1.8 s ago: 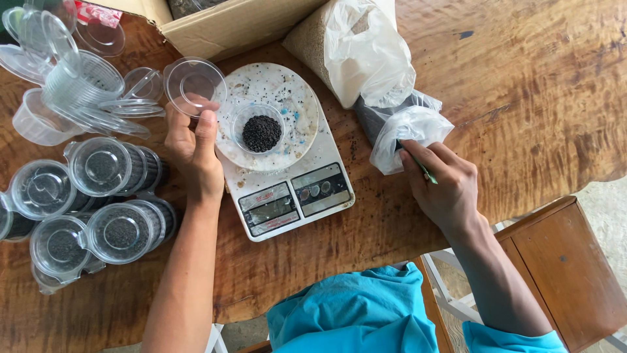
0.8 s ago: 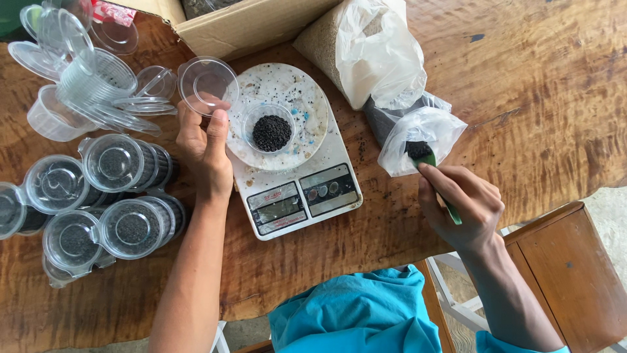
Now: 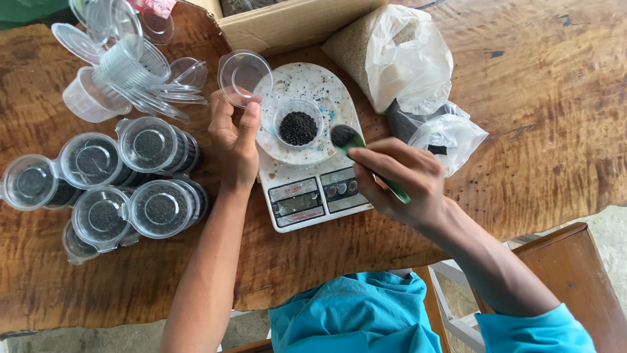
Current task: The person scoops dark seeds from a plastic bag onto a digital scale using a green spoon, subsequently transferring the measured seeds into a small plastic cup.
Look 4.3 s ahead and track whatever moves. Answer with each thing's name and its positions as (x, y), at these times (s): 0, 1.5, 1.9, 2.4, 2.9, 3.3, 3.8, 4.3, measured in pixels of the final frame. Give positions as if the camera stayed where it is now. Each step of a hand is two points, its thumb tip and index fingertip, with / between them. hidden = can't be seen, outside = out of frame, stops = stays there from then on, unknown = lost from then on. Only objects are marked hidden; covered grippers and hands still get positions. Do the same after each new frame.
green plastic spoon: (368, 164) (460, 169) (455, 170) (452, 174) (466, 180) (469, 199) (389, 166) (337, 141)
right hand: (357, 164)/(350, 158) (444, 167)/(440, 165) (443, 158)/(439, 154) (441, 165)/(436, 158) (453, 174)/(449, 166) (454, 194)/(450, 187) (373, 165)/(367, 158) (341, 138)/(316, 129)

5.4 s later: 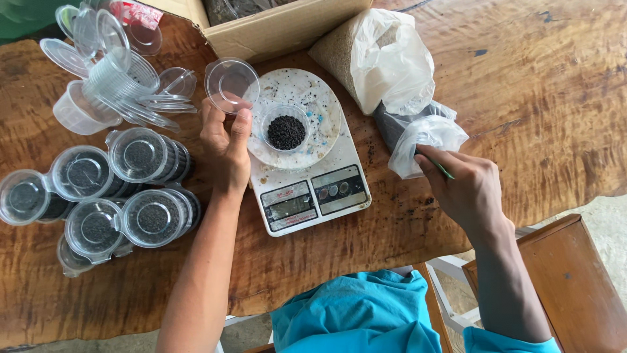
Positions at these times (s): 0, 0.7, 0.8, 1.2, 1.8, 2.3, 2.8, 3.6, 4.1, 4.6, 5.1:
green plastic spoon: (436, 164) (438, 174) (439, 175) (451, 193) (350, 158) (307, 147) (444, 177) (435, 176) (435, 164) (438, 171) (445, 177)
right hand: (422, 157)/(419, 152) (427, 167)/(423, 160) (428, 169)/(424, 161) (441, 188)/(436, 182) (339, 159)/(329, 154) (315, 142)/(286, 142) (434, 170)/(420, 167) (445, 162)/(427, 147) (426, 155)/(424, 153) (422, 158)/(416, 152) (435, 172)/(427, 162)

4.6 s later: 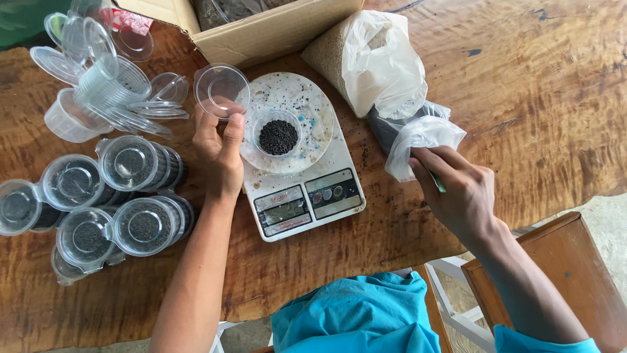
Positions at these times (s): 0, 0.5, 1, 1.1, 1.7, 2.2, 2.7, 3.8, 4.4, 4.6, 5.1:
green plastic spoon: (430, 173) (437, 179) (410, 193) (389, 185) (293, 144) (312, 146) (454, 177) (435, 169) (435, 169) (436, 171) (441, 176)
right hand: (413, 160)/(408, 154) (426, 174)/(418, 164) (400, 192)/(391, 183) (380, 184)/(368, 175) (298, 144)/(275, 132) (311, 145)/(288, 132) (438, 170)/(433, 166) (426, 161)/(419, 157) (423, 159)/(418, 152) (422, 161)/(417, 153) (429, 169)/(424, 159)

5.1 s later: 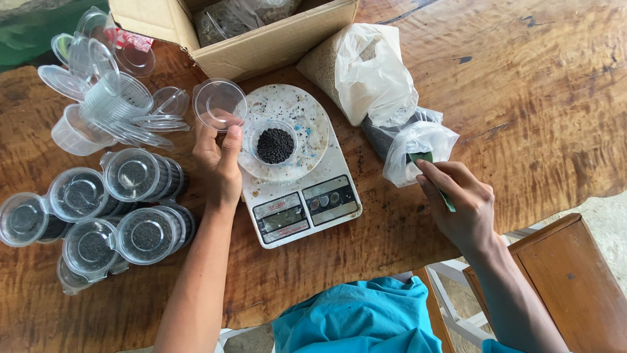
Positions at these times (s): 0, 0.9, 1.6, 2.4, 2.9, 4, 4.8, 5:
green plastic spoon: (434, 180) (391, 194) (294, 165) (455, 177) (432, 172) (432, 183) (390, 183) (343, 164)
right hand: (423, 175)/(417, 164) (381, 195)/(373, 185) (302, 160)/(276, 155) (441, 174)/(438, 181) (414, 164)/(410, 159) (419, 174)/(413, 167) (375, 182)/(370, 175) (327, 162)/(319, 158)

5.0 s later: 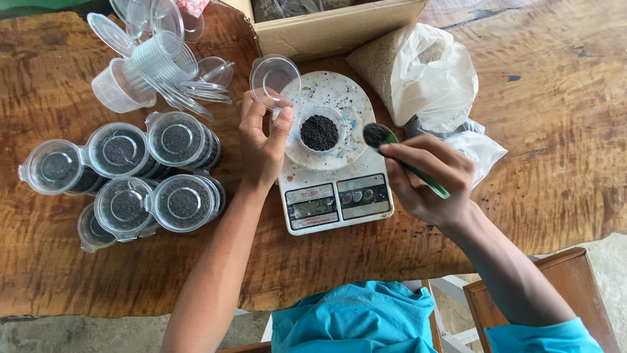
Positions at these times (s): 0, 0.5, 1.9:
green plastic spoon: (405, 160) (351, 142) (474, 176)
right hand: (387, 156)/(380, 151) (358, 137)/(335, 132) (459, 167)/(456, 168)

